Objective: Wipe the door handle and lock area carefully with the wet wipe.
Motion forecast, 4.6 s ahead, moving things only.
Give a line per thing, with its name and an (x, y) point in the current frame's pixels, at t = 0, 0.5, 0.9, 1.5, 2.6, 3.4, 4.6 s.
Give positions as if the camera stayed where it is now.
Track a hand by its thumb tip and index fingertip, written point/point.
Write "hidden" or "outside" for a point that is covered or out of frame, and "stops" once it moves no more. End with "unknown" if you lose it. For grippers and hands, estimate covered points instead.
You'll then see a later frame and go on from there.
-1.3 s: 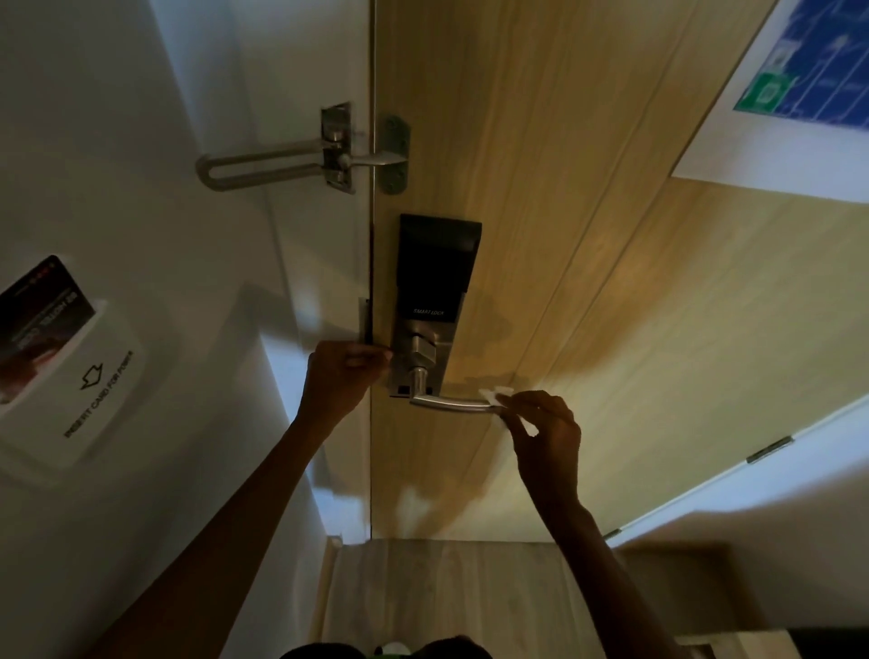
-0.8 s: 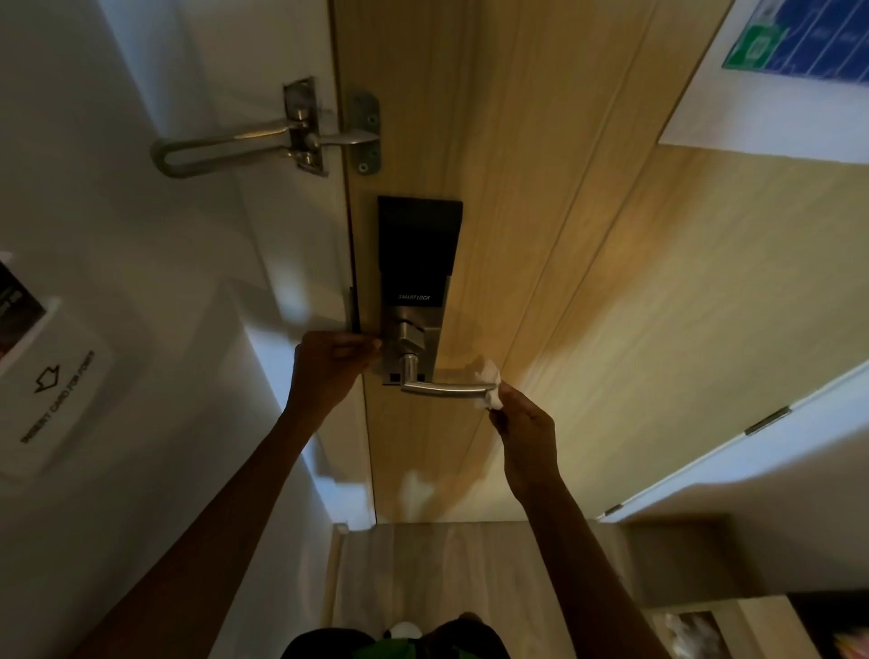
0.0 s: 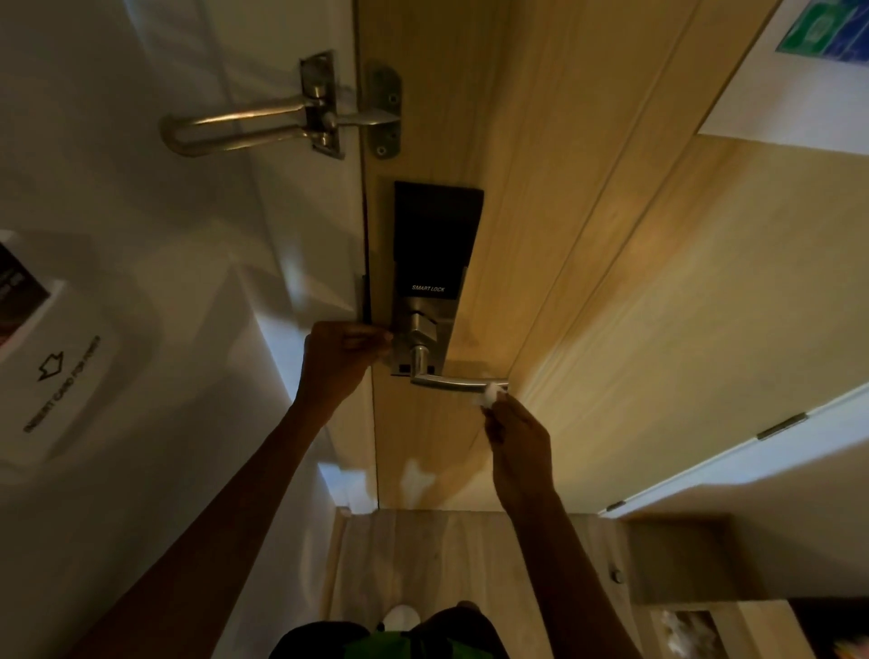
white wet wipe: (492, 394) (439, 390) (495, 393) (403, 348) (443, 371) (468, 383) (500, 384)
right hand: (495, 401)/(488, 390) (443, 397)/(437, 388) (501, 394)/(503, 391) (410, 366)/(417, 350) (448, 376)/(450, 366) (470, 387)/(469, 376) (509, 394)/(497, 379)

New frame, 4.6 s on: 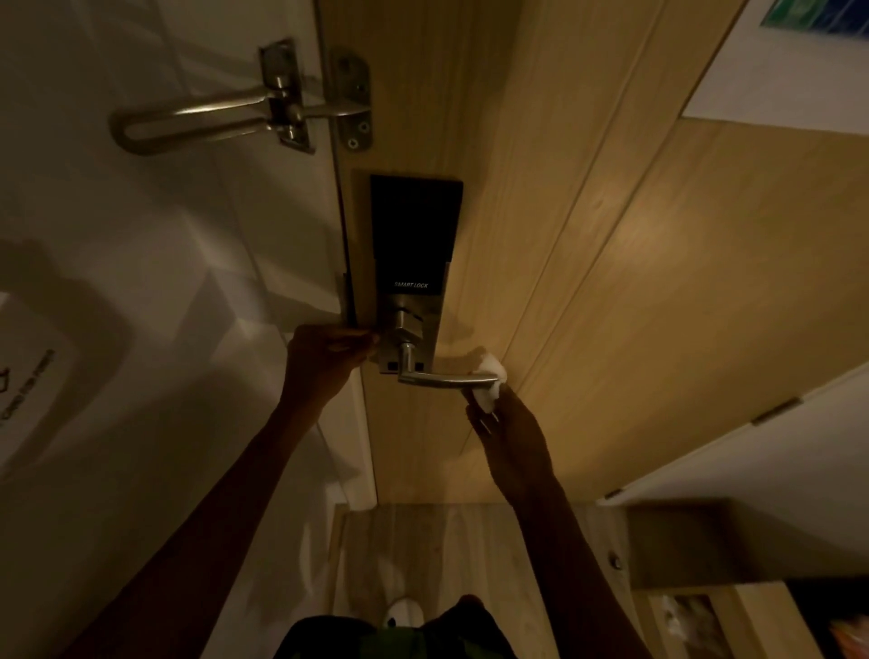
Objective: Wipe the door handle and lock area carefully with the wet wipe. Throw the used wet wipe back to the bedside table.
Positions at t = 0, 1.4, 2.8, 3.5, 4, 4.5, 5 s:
white wet wipe: (490, 379) (423, 403) (532, 377) (715, 500) outside outside outside
left hand: (375, 338)/(375, 328) (374, 341)/(373, 333) (377, 352)/(375, 343) (610, 481)/(605, 491) outside outside outside
right hand: (499, 389)/(487, 375) (421, 405)/(413, 390) (535, 383)/(526, 363) (722, 503)/(718, 489) outside outside outside

